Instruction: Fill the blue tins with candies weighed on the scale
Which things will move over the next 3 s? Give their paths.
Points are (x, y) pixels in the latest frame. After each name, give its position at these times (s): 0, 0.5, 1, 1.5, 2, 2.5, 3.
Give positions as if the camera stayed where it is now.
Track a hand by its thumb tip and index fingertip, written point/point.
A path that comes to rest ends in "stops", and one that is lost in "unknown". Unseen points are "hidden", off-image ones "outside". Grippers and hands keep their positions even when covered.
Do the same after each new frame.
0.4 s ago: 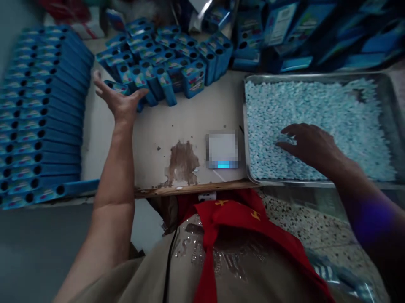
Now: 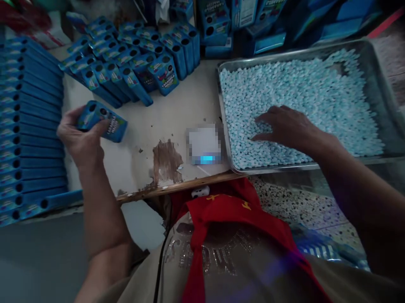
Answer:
blue candy tin: (103, 121) (206, 133) stops
handful of pale blue candies: hidden (254, 118) (277, 120) (281, 131) (230, 113) (223, 118) hidden
left hand: (111, 114)/(92, 104) (208, 141)/(199, 122) (175, 168)/(176, 170) (174, 136)/(161, 128) (165, 156)/(162, 150) (157, 160)/(150, 149) (162, 155)/(161, 151)
right hand: (249, 136)/(253, 122) (250, 120)/(249, 117) (263, 116)/(268, 118) (271, 130)/(273, 129) (223, 127)/(215, 126) (221, 124)/(207, 126) (225, 115)/(224, 118)

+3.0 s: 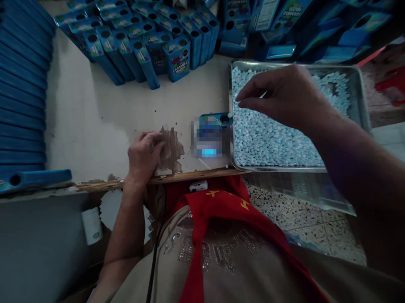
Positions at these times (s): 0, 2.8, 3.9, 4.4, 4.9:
blue candy tin: (215, 125) (44, 177) (19, 170) stops
blue candy tin: (146, 64) (146, 64) (210, 133) stops
blue candy tin: (130, 57) (130, 57) (130, 57) (130, 57) (134, 74)
blue candy tin: (116, 56) (116, 56) (116, 56) (116, 56) (118, 71)
blue candy tin: (104, 60) (104, 60) (104, 60) (104, 60) (106, 78)
bunch of blue candy tins: (146, 29) (146, 29) (146, 29) (146, 29) (146, 49)
left hand: (161, 144)/(161, 139) (49, 171)/(47, 163) (95, 134)/(88, 126) (3, 8)/(55, 41) (79, 8)/(96, 14)
right hand: (237, 108)/(236, 110) (222, 102)/(215, 102) (210, 132)/(219, 138) (136, 1)/(145, 1) (80, 11)/(105, 14)

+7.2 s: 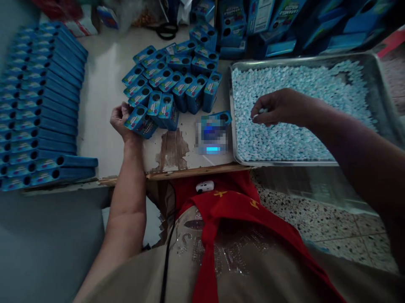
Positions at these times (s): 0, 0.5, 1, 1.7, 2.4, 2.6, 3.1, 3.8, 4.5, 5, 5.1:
blue candy tin: (215, 125) (215, 125) (244, 103) (239, 95) (212, 122) (215, 122) (215, 122) (236, 119) (209, 117) (212, 124) (212, 124)
left hand: (120, 106)/(125, 110) (141, 133)/(133, 130) (224, 104)/(239, 98) (212, 107)/(225, 93) (209, 132)/(191, 114) (203, 131)/(186, 117) (200, 127)/(187, 119) (220, 125)/(226, 114) (211, 126)/(195, 115) (206, 133)/(189, 116) (196, 129)/(183, 119)
right hand: (243, 120)/(246, 117) (257, 119)/(254, 117) unknown

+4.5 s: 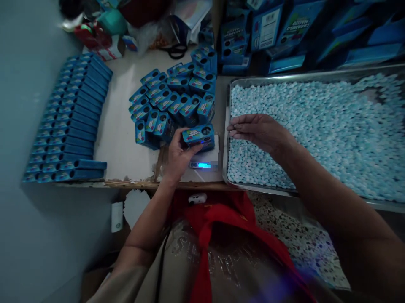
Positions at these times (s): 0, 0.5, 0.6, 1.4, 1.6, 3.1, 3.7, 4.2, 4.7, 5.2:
blue candy tin: (199, 137) (201, 144) (201, 144) (201, 144) (205, 143) (86, 164) (88, 159) stops
blue candy tin: (164, 125) (164, 125) (164, 125) (164, 125) (164, 125) (162, 133) (200, 144) (204, 145) stops
left hand: (203, 145)/(190, 132) (199, 150)/(185, 132) (189, 145)/(179, 134) (206, 145)/(192, 126) (211, 152)/(199, 128) (101, 159)/(98, 156) (97, 154)/(95, 144) unknown
right hand: (229, 130)/(233, 122) (227, 125)/(232, 126) (229, 126)/(233, 126) (228, 129)/(239, 128) (218, 133)/(230, 128) (176, 127)/(174, 126) (210, 145)/(213, 147) (273, 165)/(269, 146) (267, 150)/(266, 148) (254, 147)/(250, 143)

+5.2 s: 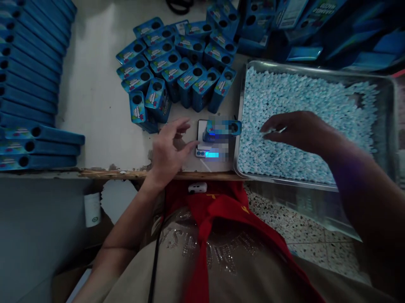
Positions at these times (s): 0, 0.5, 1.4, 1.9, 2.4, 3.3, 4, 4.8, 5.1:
blue candy tin: (222, 130) (130, 109) (50, 125) (43, 122) stops
blue candy tin: (158, 99) (158, 99) (220, 130) (213, 128) (213, 128) (226, 124) (223, 110) (219, 131) (219, 131)
left hand: (197, 137)/(188, 119) (134, 107)/(124, 70) (66, 125)/(62, 121) (87, 127)/(73, 111) (149, 134)/(146, 121) (219, 129)/(226, 117) (225, 119)/(214, 103) (170, 143)/(158, 126) (170, 139)/(156, 123)
right hand: (262, 137)/(258, 133) (206, 116)/(198, 112) (227, 135)/(224, 135) (258, 150)/(249, 134) (271, 139)/(268, 138) (250, 117)/(249, 124) (252, 114)/(249, 119) (268, 108)/(269, 103) (270, 109)/(267, 111)

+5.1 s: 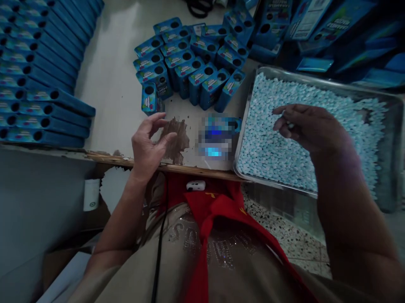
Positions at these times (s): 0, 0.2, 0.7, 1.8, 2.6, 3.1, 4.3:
blue candy tin: (223, 129) (223, 129) (223, 129) (227, 124) (65, 48) (68, 96) (68, 89)
blue candy tin: (152, 99) (152, 99) (152, 99) (152, 99) (152, 99) (164, 114) (216, 126)
left hand: (176, 132)/(164, 115) (182, 128)/(171, 113) (198, 133)/(187, 114) (219, 134)/(238, 128) (81, 50)/(48, 25) (87, 105)/(76, 87) (163, 115)/(155, 106)
right hand: (276, 113)/(273, 115) (287, 114)/(282, 119) (285, 121)/(281, 123) (235, 127)/(238, 129) (206, 119)/(196, 112) (169, 112)/(175, 114) (250, 149)/(247, 142)

